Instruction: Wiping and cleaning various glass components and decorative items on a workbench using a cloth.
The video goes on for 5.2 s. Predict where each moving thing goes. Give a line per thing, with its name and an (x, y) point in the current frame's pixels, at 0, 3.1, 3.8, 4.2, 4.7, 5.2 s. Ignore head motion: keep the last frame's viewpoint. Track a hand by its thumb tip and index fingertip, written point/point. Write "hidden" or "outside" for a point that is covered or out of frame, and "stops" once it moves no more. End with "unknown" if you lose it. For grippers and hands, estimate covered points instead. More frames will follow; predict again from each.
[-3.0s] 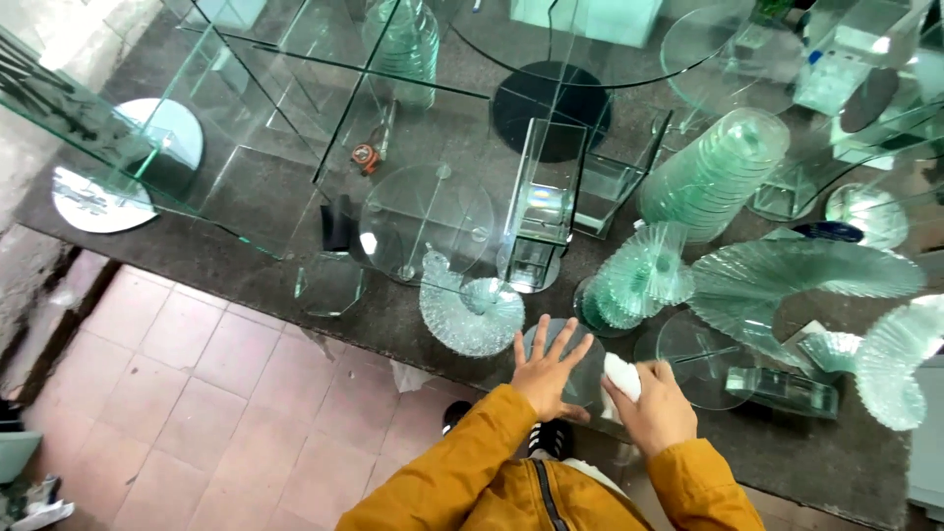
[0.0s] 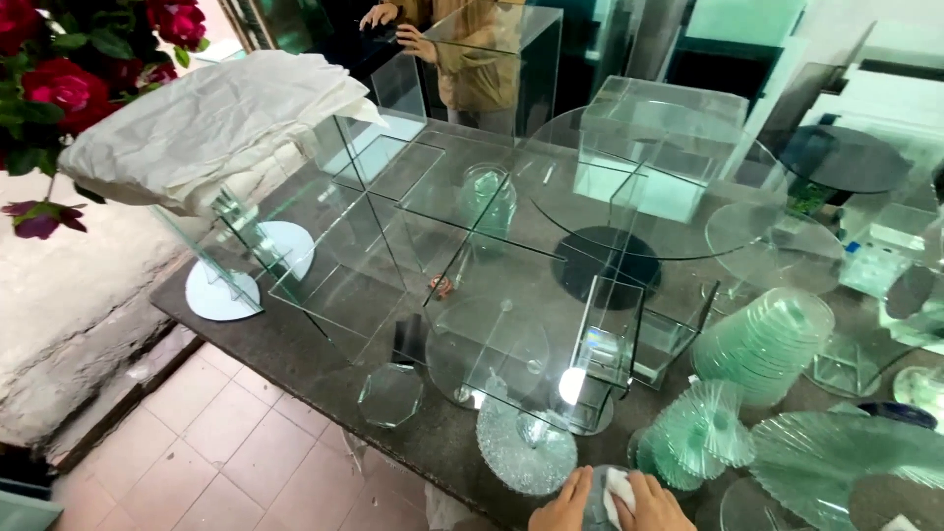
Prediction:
white cloth: (618, 491) (611, 517) (598, 489) (614, 488) (606, 487) (590, 508)
left hand: (575, 504)/(590, 470) (572, 516)/(589, 478) outside/(586, 468) outside/(584, 465) outside/(581, 468) outside/(583, 470)
right hand: (613, 494)/(624, 495) outside/(625, 511) (590, 513)/(590, 496) (613, 505)/(613, 484) (601, 508)/(603, 486) outside/(582, 512)

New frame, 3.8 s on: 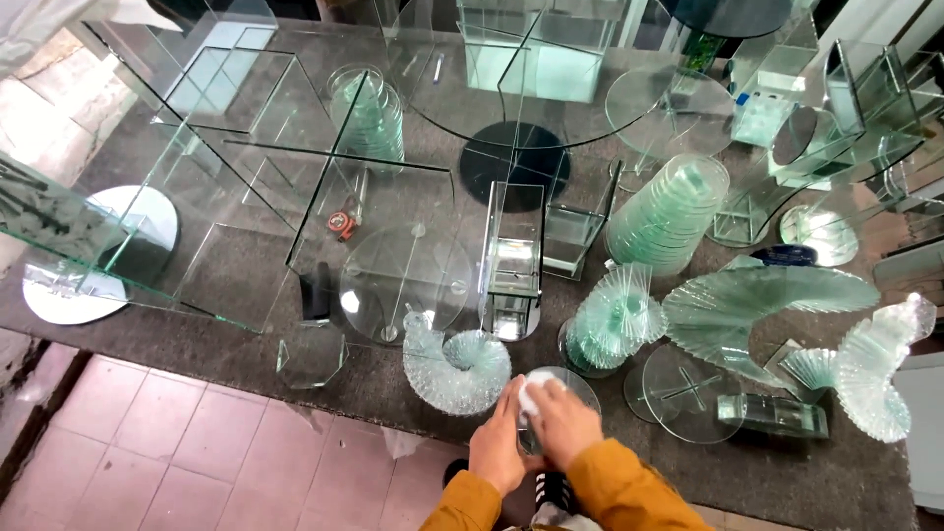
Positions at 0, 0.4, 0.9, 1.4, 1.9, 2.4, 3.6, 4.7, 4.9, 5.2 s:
white cloth: (535, 389) (549, 385) (542, 386) (530, 410) (558, 430) (569, 376) (552, 416) (542, 400) (539, 411) (585, 355)
left hand: (537, 457)/(519, 377) (562, 465)/(517, 374) (560, 467)/(514, 378) (540, 462)/(517, 379) (561, 466)/(518, 376) stops
right hand: (531, 413)/(529, 398) (550, 401)/(548, 382) (540, 406)/(539, 386) (529, 432)/(523, 415) (560, 457)/(553, 435) (574, 409)/(572, 372) (555, 439)/(551, 410) (537, 430)/(542, 398) (545, 433)/(538, 405) (566, 363)/(593, 345)

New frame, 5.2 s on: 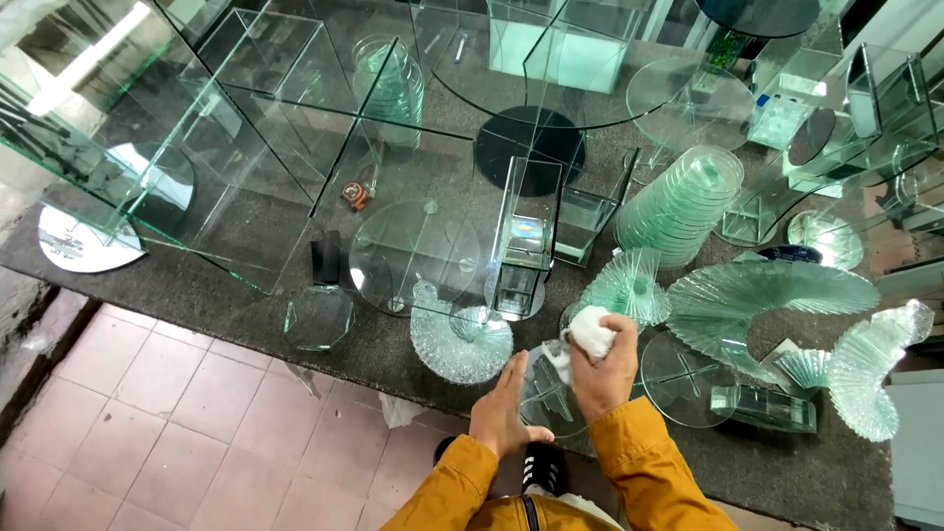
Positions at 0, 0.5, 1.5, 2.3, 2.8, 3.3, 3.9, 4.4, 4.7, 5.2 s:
white cloth: (590, 332) (559, 389) (539, 374) (560, 379) (553, 383) (551, 398) (562, 396) (546, 395) (558, 367) (569, 367)
right hand: (570, 339)/(599, 323) (548, 406)/(566, 380) (534, 388)/(543, 381) (559, 390)/(566, 380) (554, 397)/(554, 389) (553, 413)/(552, 401) (561, 409)/(562, 397) (543, 410)/(548, 396) (550, 366)/(560, 361) (564, 382)/(572, 367)

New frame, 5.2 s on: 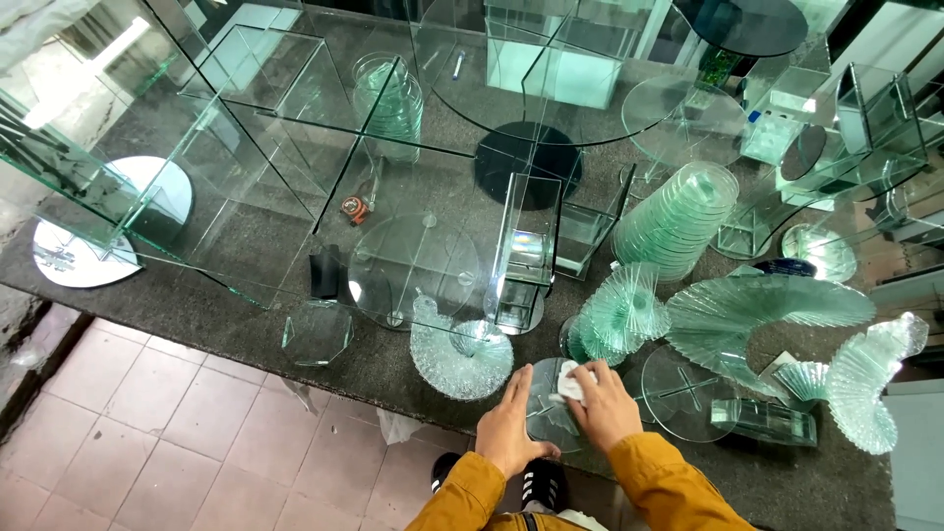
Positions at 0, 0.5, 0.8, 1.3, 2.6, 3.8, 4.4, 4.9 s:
white cloth: (569, 382) (546, 419) (562, 377) (568, 400) (579, 432) (542, 407) (543, 398) (563, 383)
right hand: (564, 397)/(572, 382) (546, 441)/(546, 417) (559, 390)/(565, 374) (567, 417)/(567, 395) (578, 450)/(581, 426) (546, 421)/(546, 403) (547, 413)/(544, 392) (562, 397)/(567, 377)

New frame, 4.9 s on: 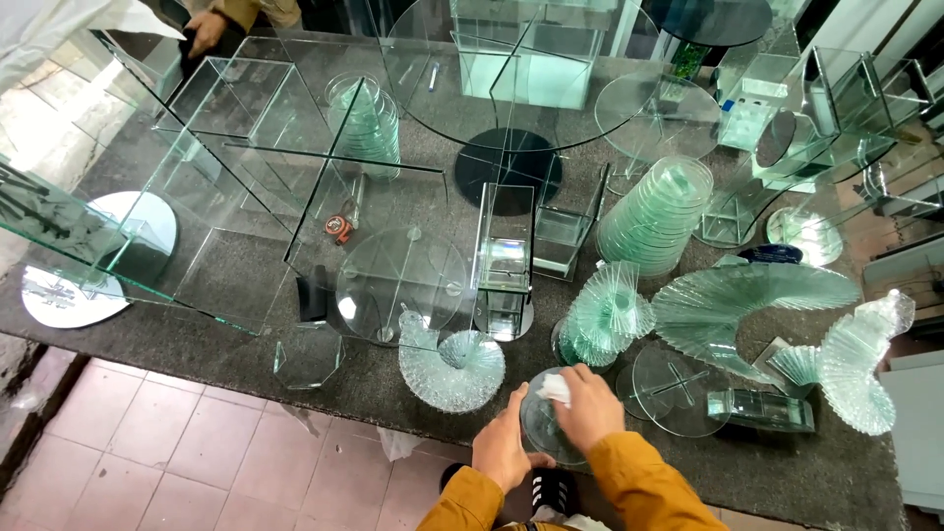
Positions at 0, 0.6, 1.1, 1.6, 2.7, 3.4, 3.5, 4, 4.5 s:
white cloth: (555, 388) (555, 386) (571, 400) (581, 427) (546, 439) (575, 403) (568, 397) (579, 412) (569, 455)
right hand: (554, 402)/(558, 381) (556, 399)/(560, 377) (574, 413)/(575, 397) (584, 441)/(581, 420) (554, 455)/(549, 433) (578, 417)/(578, 396) (570, 415)/(576, 392) (582, 431)/(582, 403) (573, 471)/(568, 446)

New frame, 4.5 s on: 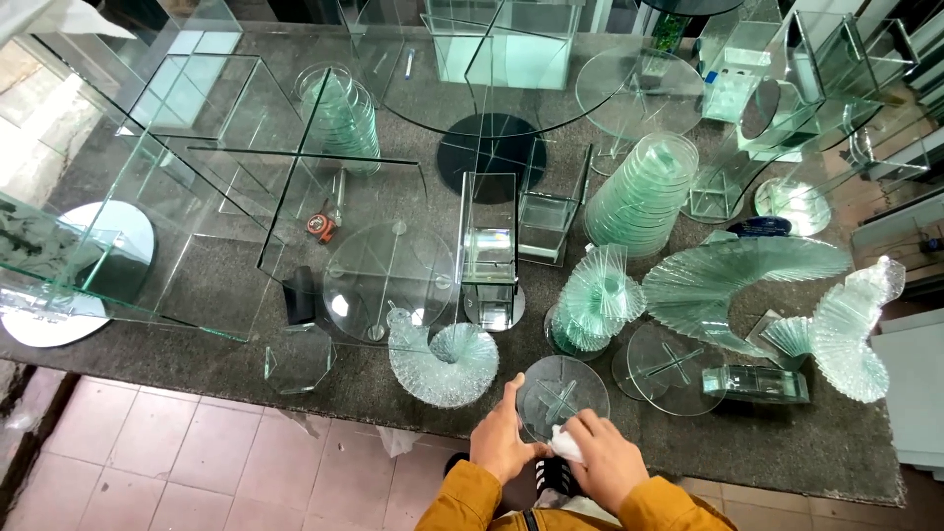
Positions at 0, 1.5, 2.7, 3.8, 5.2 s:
white cloth: (566, 444) (526, 393) (527, 412) (567, 421) (593, 401)
left hand: (557, 455)/(521, 376) (553, 450)/(519, 382) (547, 448)/(518, 376) (557, 454)/(521, 377) (544, 447)/(503, 368)
right hand: (572, 460)/(565, 435) (531, 404)/(526, 382) (536, 425)/(527, 406) (577, 436)/(569, 414) (587, 410)/(598, 391)

